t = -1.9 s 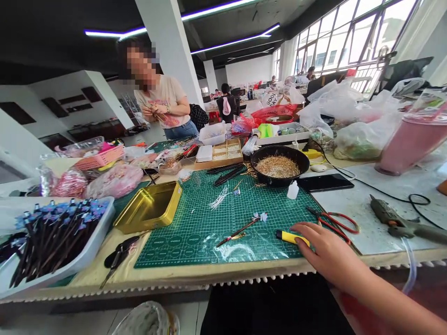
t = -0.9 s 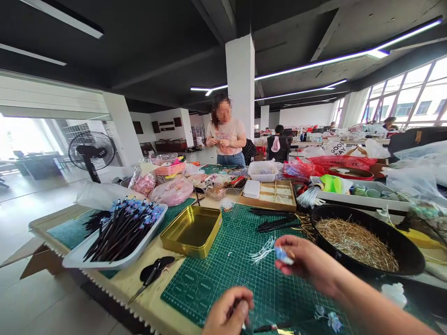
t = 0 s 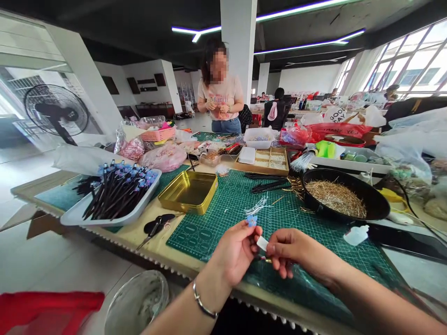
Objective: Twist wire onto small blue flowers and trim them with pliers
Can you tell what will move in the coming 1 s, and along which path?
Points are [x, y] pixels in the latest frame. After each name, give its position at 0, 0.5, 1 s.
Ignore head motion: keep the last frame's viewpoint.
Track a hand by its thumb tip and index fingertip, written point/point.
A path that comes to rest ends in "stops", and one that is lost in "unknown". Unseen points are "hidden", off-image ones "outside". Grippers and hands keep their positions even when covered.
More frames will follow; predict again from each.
small blue flower on wire: [251, 221] [261, 226] [265, 225]
left hand: [257, 223]/[255, 227] [266, 228]/[255, 234] [266, 239]/[261, 249]
right hand: [263, 248]/[271, 257] [261, 231]/[257, 227] [262, 228]/[261, 232]

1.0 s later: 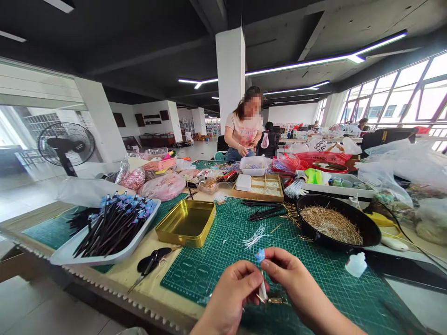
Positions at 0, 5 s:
left hand: [263, 270]/[260, 282] [168, 306]/[171, 299]
right hand: [259, 258]/[260, 264] [308, 283]/[296, 273]

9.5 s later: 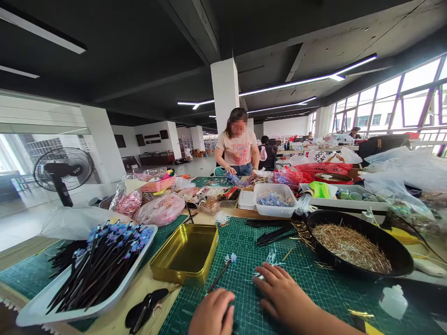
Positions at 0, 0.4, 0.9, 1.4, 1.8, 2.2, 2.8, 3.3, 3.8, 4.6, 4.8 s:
black hair stick with blue flower: [219, 277] [197, 294] stops
bunch of thin silver wires: [269, 261] [279, 258] [290, 253] [289, 275] [289, 275] hidden hidden hidden hidden hidden hidden
pile of small blue flowers: hidden hidden hidden hidden [230, 159] [230, 159] [246, 234] [243, 233] [247, 243] [244, 248] [246, 250]
left hand: [228, 307]/[236, 301] [240, 282]/[245, 271] [229, 277]/[230, 268] [228, 278]/[236, 277] [228, 274]/[235, 271] [223, 257]/[226, 254] [235, 232]/[236, 223] [251, 248]/[248, 236] [255, 255]/[253, 241] [193, 305]/[197, 316] [191, 305]/[193, 313]
right hand: [266, 304]/[253, 281] [271, 296]/[262, 279] [287, 282]/[289, 281] [258, 251]/[252, 242] [258, 245]/[255, 237] [279, 277]/[276, 267] [308, 278]/[301, 273] [299, 269]/[298, 268] [257, 246]/[256, 240] [254, 269]/[250, 253] [264, 271]/[260, 257]

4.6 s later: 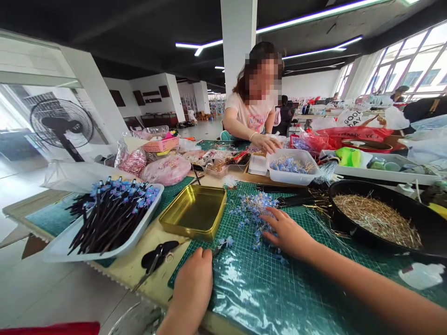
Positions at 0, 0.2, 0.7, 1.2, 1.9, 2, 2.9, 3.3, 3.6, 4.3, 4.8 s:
small blue flower on wire: hidden hidden hidden hidden [254, 238] [252, 235] [244, 227] [239, 227] [236, 228] [262, 253] hidden
left hand: [204, 257]/[207, 264] [201, 256]/[204, 262] [235, 243]/[236, 247] [255, 245]/[257, 249] [255, 229]/[250, 231] [254, 228]/[248, 229] [244, 224]/[239, 222] [239, 221]/[235, 218] [237, 219]/[233, 217] [266, 241]/[259, 241] [285, 249]/[282, 249]
right hand: [265, 232]/[261, 216] [276, 234]/[271, 221] [290, 251]/[291, 253] [292, 255]/[283, 254] [290, 258]/[282, 260] [288, 256]/[282, 261] [293, 266]/[283, 269] [309, 230]/[305, 230] [311, 226]/[312, 225] unknown

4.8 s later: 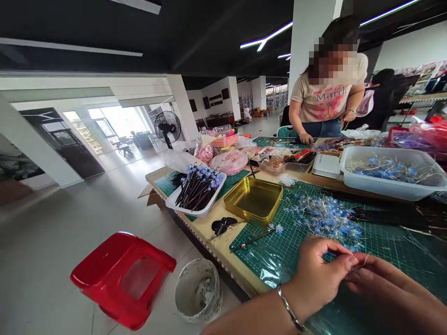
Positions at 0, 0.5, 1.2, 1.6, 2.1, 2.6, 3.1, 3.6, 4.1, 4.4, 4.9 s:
pile of small blue flowers: [327, 219] [327, 219] [327, 219] [327, 219] [327, 219] [327, 219] [321, 213] [322, 209] [320, 211] [320, 211] [321, 207]
small blue flower on wire: hidden hidden [337, 258] [415, 314] hidden hidden hidden hidden hidden hidden hidden
left hand: [359, 260]/[355, 258] [360, 285]/[374, 279] [338, 254]/[329, 252] [422, 326]/[442, 322] [321, 249]/[313, 249] [376, 303]/[379, 291] [358, 278]/[348, 264] [367, 269]/[358, 245] [346, 276]/[343, 257] [311, 253]/[319, 251] [333, 232]/[334, 222]
right hand: [354, 268]/[346, 257] [354, 283]/[347, 279] [367, 285]/[375, 285] [416, 318]/[408, 315] outside [364, 259]/[368, 256] [331, 203]/[335, 202] [333, 196]/[335, 197] [345, 186]/[345, 187] [342, 189]/[344, 186] [343, 258]/[319, 243]

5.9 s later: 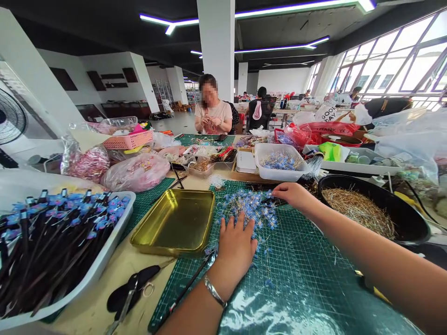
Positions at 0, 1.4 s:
right hand: [268, 192]/[271, 193] [249, 202]/[250, 198]

